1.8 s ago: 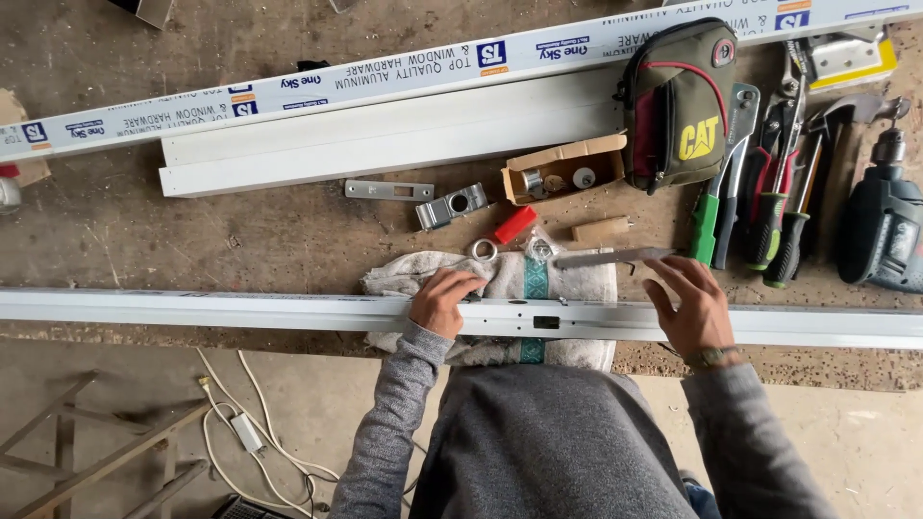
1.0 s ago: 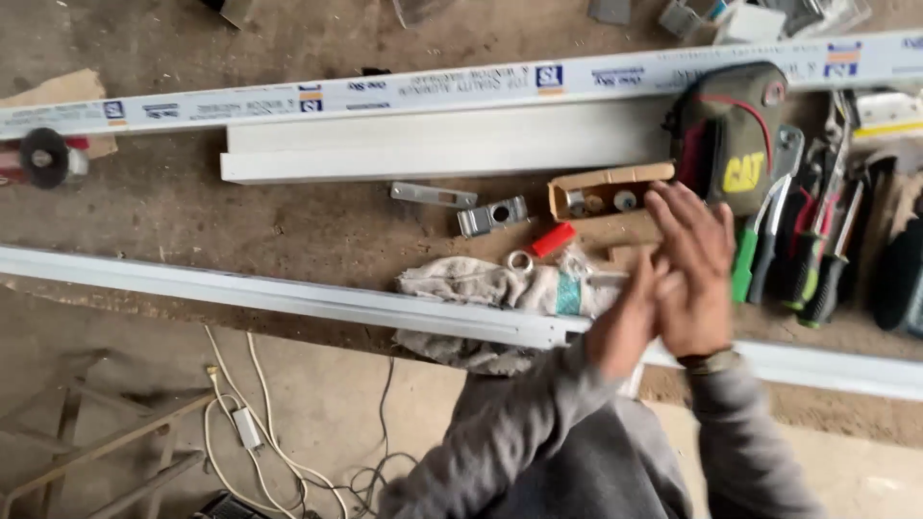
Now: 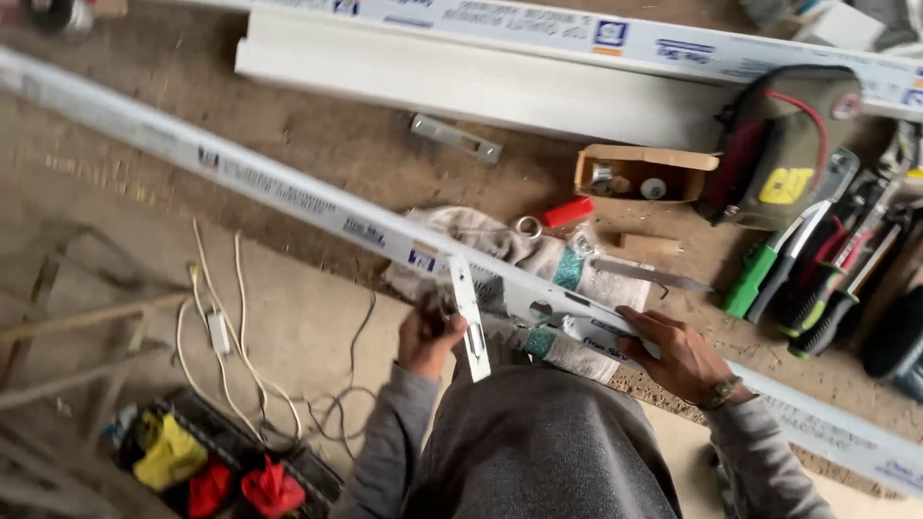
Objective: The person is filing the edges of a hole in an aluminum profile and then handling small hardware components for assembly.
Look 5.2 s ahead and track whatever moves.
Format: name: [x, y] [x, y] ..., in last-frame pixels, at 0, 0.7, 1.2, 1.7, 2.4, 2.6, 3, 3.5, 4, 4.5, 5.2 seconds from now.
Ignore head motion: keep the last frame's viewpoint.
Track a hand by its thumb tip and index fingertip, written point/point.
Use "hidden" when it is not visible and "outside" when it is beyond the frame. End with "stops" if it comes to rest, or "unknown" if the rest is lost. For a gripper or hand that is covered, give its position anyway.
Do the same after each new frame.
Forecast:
long white aluminum profile with lock cutout: [505, 285] [490, 291] [488, 295] [484, 312] [509, 320] [511, 319] [513, 312] [511, 320] stops
metal lock body: [461, 314] [523, 332] [519, 339] [531, 335] [552, 337] [556, 333] [561, 324] [557, 331] [555, 330] [560, 333] [558, 337]
left hand: [470, 315]/[452, 293] [529, 334]/[515, 343] [530, 344]/[521, 348] [519, 322]/[523, 312] [534, 325]/[523, 320] [528, 334]/[524, 323] [523, 336]/[520, 311] [561, 327]/[535, 312] [565, 330]/[519, 307] [564, 328]/[521, 305] [559, 335]/[518, 314]
right hand: [620, 344]/[617, 310] [629, 336]/[616, 314] [623, 330]/[622, 311] [613, 358]/[606, 325] [598, 371]/[606, 332] [596, 371]/[605, 335] [597, 371]/[604, 336] [594, 370]/[601, 335] [593, 368]/[599, 334] [591, 369]/[600, 337] [597, 355]/[602, 327]

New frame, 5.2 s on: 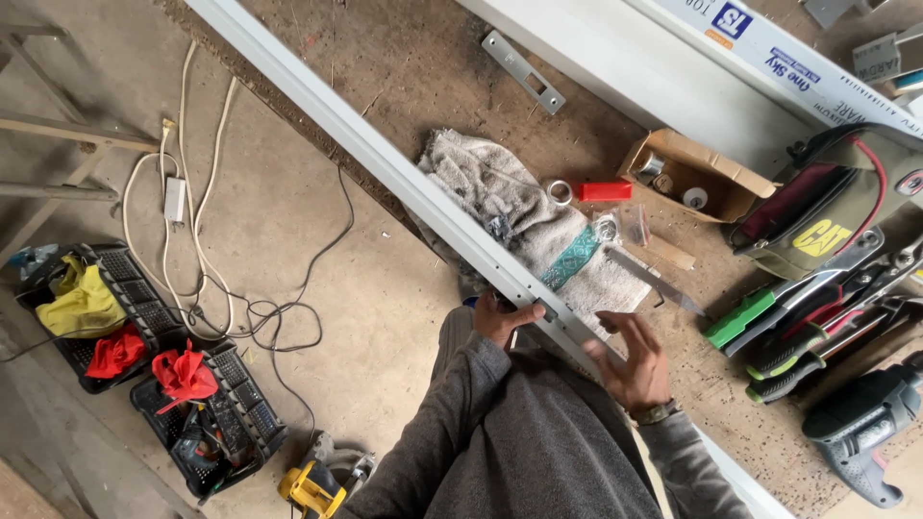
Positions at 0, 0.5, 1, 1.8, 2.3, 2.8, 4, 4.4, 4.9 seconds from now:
silver metal ring: [560, 193] [560, 193] [560, 193] [560, 193] [563, 194] [566, 194] [573, 250] [569, 264] [566, 264]
round lock cylinder: [695, 199] [695, 199] [664, 206] [611, 218] hidden hidden [597, 247] hidden hidden
small red plastic case: [604, 190] [604, 190] [604, 190] [604, 190] [604, 190] [636, 198] [626, 168] stops
left hand: [546, 310]/[510, 278] [533, 320]/[505, 286] [542, 310]/[517, 276] [551, 304]/[521, 285] [545, 302]/[518, 282] [538, 311]/[516, 283] [534, 319]/[520, 286] [537, 308]/[520, 287] [504, 305]/[488, 289]
right hand: [585, 336]/[600, 312] [664, 234]/[663, 227] [683, 190]/[710, 195] [599, 216]/[594, 199] [558, 205]/[547, 195] [566, 205]/[561, 183] [587, 248]/[577, 235] [590, 260]/[573, 248] [550, 339]/[556, 303]

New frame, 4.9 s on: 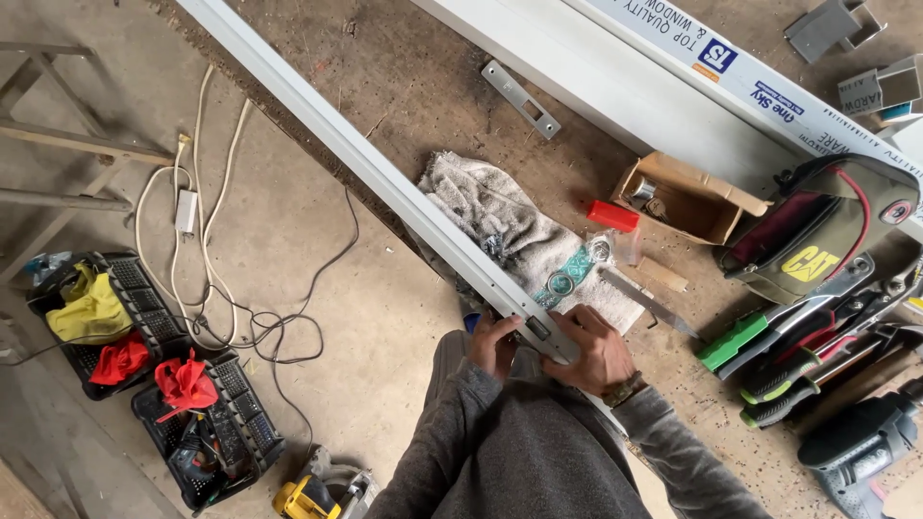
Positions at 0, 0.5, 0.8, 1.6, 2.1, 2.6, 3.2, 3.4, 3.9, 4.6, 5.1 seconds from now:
silver metal ring: [560, 284] [560, 284] [572, 287] [610, 296] [614, 294] [620, 294] [601, 301] [615, 303] hidden hidden [665, 320]
round lock cylinder: hidden hidden hidden [596, 290] [603, 287] [610, 286] [592, 296] [612, 306] hidden hidden [665, 320]
small red plastic case: [613, 216] [613, 216] [613, 216] [613, 216] [613, 216] [613, 216] [613, 216] [613, 216] [584, 198] [730, 244] [713, 261]
left hand: [500, 321]/[485, 305] [508, 316]/[503, 317] [563, 288]/[560, 278] [600, 313]/[626, 283] [601, 309]/[630, 272] [608, 307]/[625, 276] [596, 314]/[616, 294] [574, 273]/[595, 265] [549, 219]/[565, 199] [676, 263]/[693, 221] [609, 248]/[635, 235]
right hand: [543, 356]/[549, 320] [543, 349]/[550, 313] [618, 328]/[622, 303] [603, 310]/[626, 281] [628, 299]/[619, 280] [637, 292]/[623, 285] [603, 300]/[583, 297] [617, 308]/[604, 309] [638, 267]/[662, 262] [642, 295]/[674, 291] [677, 286]/[698, 272]

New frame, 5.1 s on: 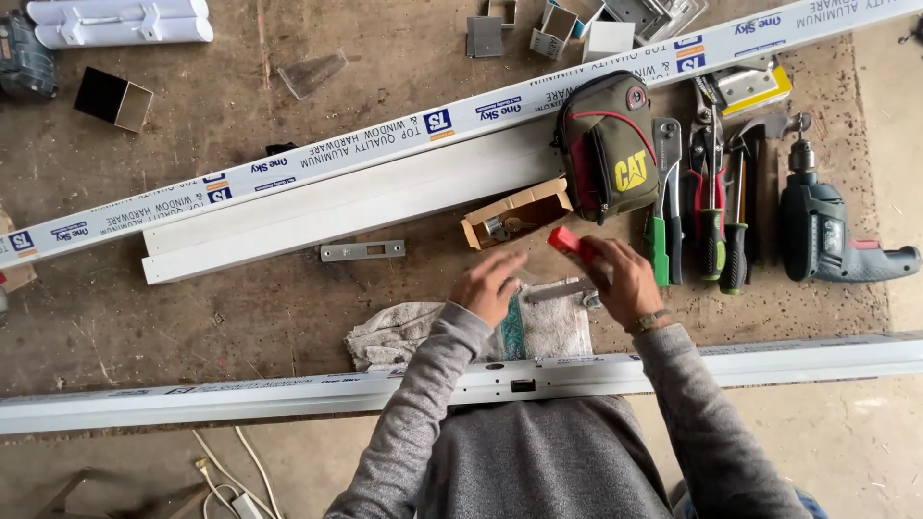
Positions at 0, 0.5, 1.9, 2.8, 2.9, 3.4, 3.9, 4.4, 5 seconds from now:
small clear plastic bag of hardware: hidden [524, 284] hidden [532, 298] [536, 296] [540, 312] stops
left hand: [517, 282]/[522, 258] [516, 278]/[510, 265] [524, 267]/[522, 273] [534, 319]/[531, 312] [534, 318]/[530, 311] [534, 323]/[535, 330] [526, 325]/[512, 319] [513, 329]/[515, 318] [528, 331]/[520, 325]
right hand: [582, 265]/[582, 243] [533, 280]/[535, 271] [529, 292]/[533, 302] [536, 313]/[538, 319] [534, 314]/[535, 318] [540, 318]/[539, 331] [566, 329]/[561, 331] [572, 326]/[566, 289] [575, 317]/[564, 304]

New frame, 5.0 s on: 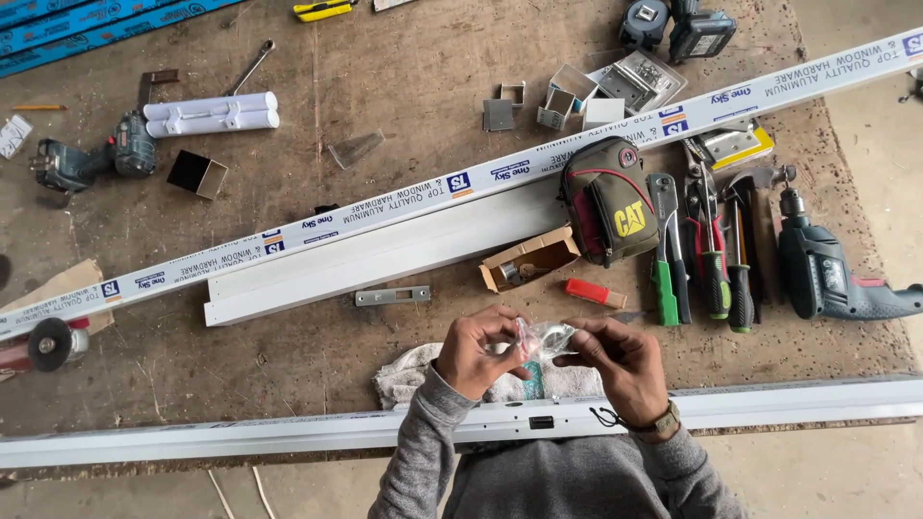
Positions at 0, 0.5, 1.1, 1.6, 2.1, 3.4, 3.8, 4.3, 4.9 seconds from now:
small clear plastic bag of hardware: [544, 340] [549, 332] [560, 317] [556, 280] [567, 304] [546, 312] [540, 317] [540, 318] [546, 328]
silver metal ring: [554, 340] [551, 332] [506, 311] [474, 339] [467, 328] stops
left hand: [535, 353]/[528, 348] [531, 347]/[526, 339] [495, 321]/[489, 321] [467, 337]/[466, 329] [531, 337]/[527, 334] [533, 323]/[535, 319] [511, 317]/[517, 314] [523, 326]/[525, 312] [538, 334]/[535, 323]
right hand: [576, 340]/[566, 329] [584, 329]/[573, 323] [589, 306]/[580, 308] [574, 277]/[573, 264] [584, 307]/[585, 294] [543, 311]/[545, 321] [563, 311]/[548, 297] [561, 322]/[552, 298] [551, 326]/[554, 317]

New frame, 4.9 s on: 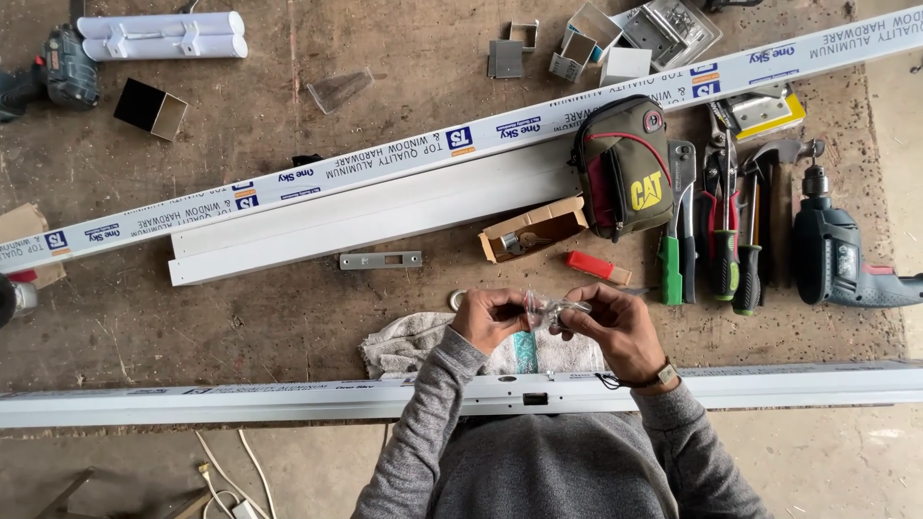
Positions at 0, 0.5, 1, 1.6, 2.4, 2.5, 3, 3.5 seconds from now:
small clear plastic bag of hardware: [551, 313] [568, 316] [569, 313] [566, 315] [573, 320] [574, 322] [570, 310] [561, 310]
left hand: [540, 317]/[537, 305] [559, 323]/[557, 308] [566, 330]/[561, 319] [557, 326]/[557, 309] [568, 329]/[565, 323] [568, 332]/[564, 329] [549, 314]/[549, 314] [545, 317]/[551, 311]
right hand: [559, 314]/[562, 304] [577, 316]/[585, 315] [585, 324]/[574, 297] [574, 331]/[562, 304] [572, 323]/[571, 321] [570, 325]/[576, 328] [561, 312]/[566, 327] [555, 315]/[557, 305]

